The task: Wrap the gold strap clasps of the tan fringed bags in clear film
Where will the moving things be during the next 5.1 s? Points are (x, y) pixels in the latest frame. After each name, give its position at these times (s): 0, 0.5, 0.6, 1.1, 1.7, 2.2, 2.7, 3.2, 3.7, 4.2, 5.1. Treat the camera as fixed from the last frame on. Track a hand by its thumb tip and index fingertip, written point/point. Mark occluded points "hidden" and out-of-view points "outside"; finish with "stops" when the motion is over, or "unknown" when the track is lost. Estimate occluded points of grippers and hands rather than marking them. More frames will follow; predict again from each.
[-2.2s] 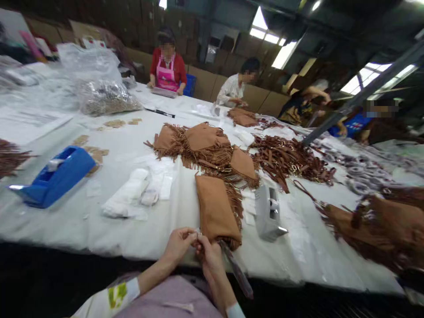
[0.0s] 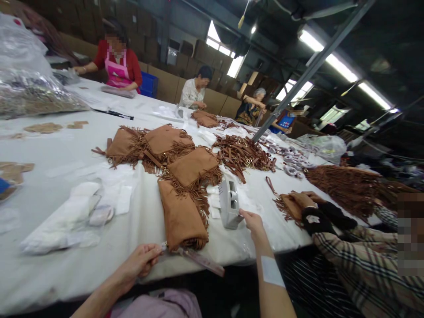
tan fringed bag: (182, 216) (182, 216) (182, 217) (184, 213) (185, 211) (186, 210) (184, 211) (183, 212) (184, 214) (185, 220) (49, 125)
left hand: (163, 246)/(159, 255) (161, 247)/(158, 256) (162, 245)/(158, 256) (161, 245)/(153, 258) (158, 249)/(158, 256) (160, 243)/(155, 257) (161, 244)/(158, 254) (158, 245)/(155, 259) (156, 251)/(156, 255) (162, 239)/(158, 258) (133, 154)/(129, 152)
right hand: (240, 209)/(238, 214) (242, 220)/(239, 226) (240, 222)/(238, 229) (216, 240)/(215, 246) (161, 244)/(163, 256) (162, 244)/(165, 254) (162, 249)/(174, 244) (163, 253)/(173, 240) (167, 245)/(170, 232) (178, 247)/(178, 239) (204, 229)/(203, 228)

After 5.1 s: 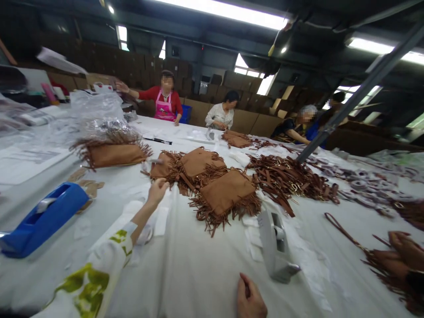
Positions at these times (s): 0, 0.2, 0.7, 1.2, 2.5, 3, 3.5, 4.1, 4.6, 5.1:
tan fringed bag: (227, 193) (227, 193) (232, 193) (226, 228) (214, 223) (215, 222) (215, 220) (213, 223) stops
long clear film sleeve: hidden hidden hidden hidden hidden (137, 231) (138, 244) (169, 304) (160, 309) outside
left hand: (170, 180)/(167, 178) (205, 189)/(201, 182) (214, 190)/(212, 186) (217, 235)/(212, 237) outside/(179, 278) (148, 215)/(143, 215) (146, 219)/(146, 222) (178, 276)/(176, 286) (173, 275)/(170, 280) (171, 293)/(169, 298)

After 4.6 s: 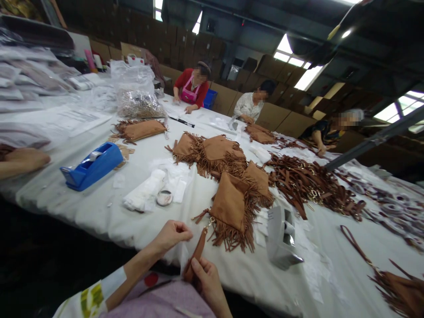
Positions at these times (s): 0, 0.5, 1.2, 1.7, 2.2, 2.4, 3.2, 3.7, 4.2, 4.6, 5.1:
long clear film sleeve: (181, 253) (177, 258) (180, 259) (172, 260) (172, 248) (176, 245) (167, 254) (176, 247) (181, 245) (179, 248) (172, 252)
left hand: (193, 233)/(189, 236) (191, 245)/(188, 249) (194, 247)/(192, 250) (192, 241)/(187, 246) (187, 234)/(183, 239) (194, 228)/(190, 233) (189, 239)/(188, 240) (202, 230)/(197, 232) (207, 226)/(204, 229) (211, 216)/(205, 223) (197, 222)/(197, 232)
right hand: (192, 260)/(185, 263) (214, 235)/(210, 237) (205, 234)/(205, 247) (209, 229)/(204, 232) (202, 219)/(204, 221) (197, 221)/(198, 223) (207, 219)/(206, 222) (211, 218)/(209, 223) (212, 219)/(212, 225) (207, 224)/(203, 227) (199, 225)/(199, 227)

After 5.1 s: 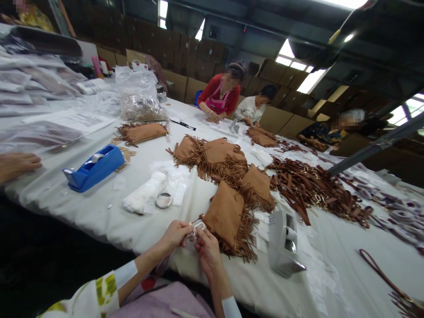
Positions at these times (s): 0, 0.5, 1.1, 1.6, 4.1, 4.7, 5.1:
long clear film sleeve: (170, 256) (167, 260) (198, 228) (199, 229) (194, 238) stops
left hand: (196, 226)/(195, 236) (195, 227)/(193, 232) (194, 229)/(197, 230) (193, 244)/(201, 239) (195, 239)/(190, 248) stops
right hand: (197, 229)/(197, 231) (195, 227)/(195, 230) (196, 226)/(199, 235) (201, 223)/(201, 235) (329, 272)/(318, 270) (306, 262)/(301, 265) (300, 275)/(295, 285)

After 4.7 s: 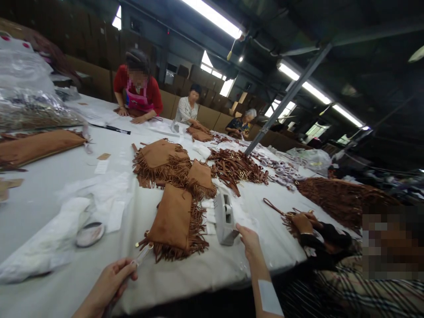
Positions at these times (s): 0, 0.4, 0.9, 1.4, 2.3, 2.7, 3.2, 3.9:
tan fringed bag: (172, 217) (174, 216) (167, 207) (159, 196) (167, 216) (168, 217) (169, 219) (169, 220)
long clear film sleeve: (141, 256) (143, 254) hidden hidden (146, 250) (148, 251) (150, 253) (146, 253)
right hand: (237, 223)/(235, 227) (235, 236)/(233, 245) unknown

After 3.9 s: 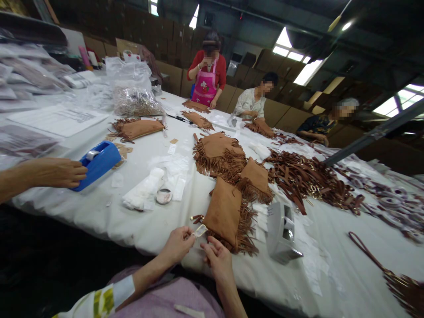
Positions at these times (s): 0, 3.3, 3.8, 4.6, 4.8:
tan fringed bag: (223, 212) (235, 216) stops
long clear film sleeve: (199, 231) hidden (263, 289) stops
small clear film wrap: hidden (200, 246) (200, 242) (188, 253) (188, 256)
left hand: (196, 235)/(194, 239) (203, 237)/(201, 241) (201, 236)/(200, 242) (196, 248)/(194, 252) (196, 250)/(193, 255)
right hand: (204, 242)/(205, 236) (212, 240)/(208, 246) (207, 242)/(203, 249) (215, 234)/(213, 239) (213, 234)/(212, 243)

